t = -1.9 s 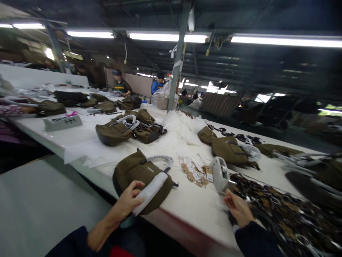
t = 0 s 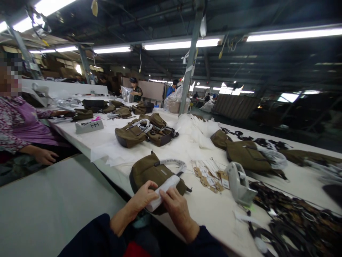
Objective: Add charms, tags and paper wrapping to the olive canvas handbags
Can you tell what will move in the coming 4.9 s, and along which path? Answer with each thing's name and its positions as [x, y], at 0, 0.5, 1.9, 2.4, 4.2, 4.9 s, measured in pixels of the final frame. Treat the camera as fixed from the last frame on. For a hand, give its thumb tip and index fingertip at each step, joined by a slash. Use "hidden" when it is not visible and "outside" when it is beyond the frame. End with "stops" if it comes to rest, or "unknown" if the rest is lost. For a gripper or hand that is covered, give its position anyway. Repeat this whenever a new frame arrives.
olive canvas handbag: [154, 178] [157, 182] [181, 203] [190, 209] [183, 193] [179, 209]
white paper strap wrapping: [164, 192] [212, 223] stops
brown paper hang tag: hidden hidden [218, 177] [227, 181] hidden [174, 200]
left hand: [159, 195]/[157, 188] [140, 180]/[132, 172] [163, 196]/[154, 191] [165, 186]/[161, 186] [177, 174]/[179, 175] [177, 175]/[178, 176]
right hand: [164, 198]/[159, 192] [189, 197]/[188, 191] [226, 156]/[226, 158] [212, 159]/[212, 161] [194, 186]/[187, 181] [182, 176]/[179, 172]

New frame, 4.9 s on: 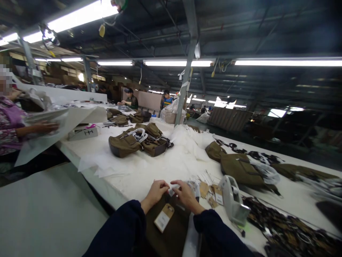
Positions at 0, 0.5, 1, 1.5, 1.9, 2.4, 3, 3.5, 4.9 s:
brown paper hang tag: [164, 218] [165, 217] [166, 221] [169, 214] [167, 207] [165, 206] [167, 205] hidden [169, 204]
left hand: [168, 189]/[170, 190] [169, 192]/[170, 193] [168, 209]/[171, 212] [165, 200]/[168, 199] [165, 195]/[166, 195] [167, 194]/[166, 194] [168, 192]/[168, 192] stops
right hand: [174, 190]/[171, 185] [170, 194]/[170, 194] [171, 190]/[171, 192] [173, 188]/[172, 191] [170, 195]/[171, 195] stops

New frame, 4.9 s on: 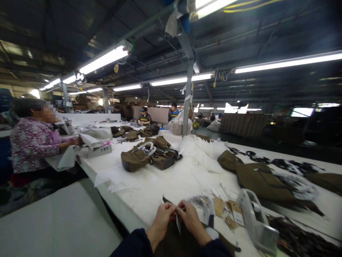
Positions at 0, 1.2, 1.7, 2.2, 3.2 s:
olive canvas handbag: [179, 244] [187, 227] [198, 215] [198, 223] [188, 215]
white paper strap wrapping: [212, 234] [212, 234] [226, 224] [226, 234] hidden
left hand: [178, 207]/[176, 211] [166, 222]/[165, 219] [167, 208]/[167, 203] [167, 216]/[169, 206] [167, 212]/[169, 202]

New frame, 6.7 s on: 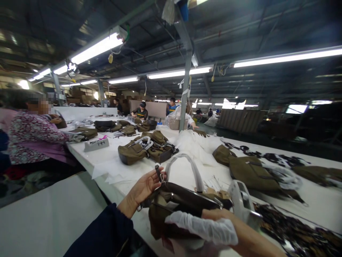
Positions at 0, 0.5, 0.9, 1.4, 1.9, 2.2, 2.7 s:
olive canvas handbag: [184, 214] [188, 220] [190, 214] [179, 209] [183, 215] [182, 218] [176, 210]
left hand: [157, 173]/[162, 170] [167, 187]/[167, 188] [169, 198]/[172, 202] [169, 201]/[170, 203] [167, 207]/[165, 210] [168, 205]/[169, 209] [167, 196]/[170, 185]

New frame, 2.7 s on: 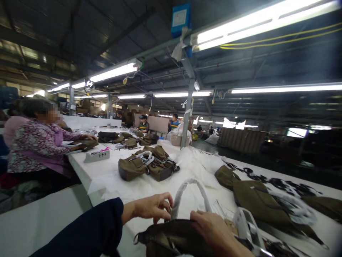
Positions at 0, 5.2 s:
olive canvas handbag: [176, 239] [181, 229]

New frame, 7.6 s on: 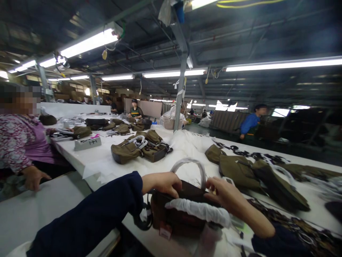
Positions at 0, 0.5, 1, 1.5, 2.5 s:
olive canvas handbag: [184, 213] [195, 214] [191, 211] [198, 217] [193, 220]
white paper strap wrapping: [208, 241] [217, 240] [220, 235] [218, 253] outside
brown paper hang tag: [165, 231] [173, 230] [174, 229] [175, 228] [178, 231]
black looped strap charm: [143, 216] [152, 214] [161, 201] [155, 211] [158, 219]
left hand: [177, 200]/[181, 195] [182, 204]/[193, 192] [189, 199]/[189, 196] [192, 195]/[192, 197] [189, 211]/[193, 194]
right hand: [207, 194]/[208, 190] [217, 188]/[218, 191] [228, 188]/[226, 185] [235, 197]/[232, 195] [204, 208]/[202, 205]

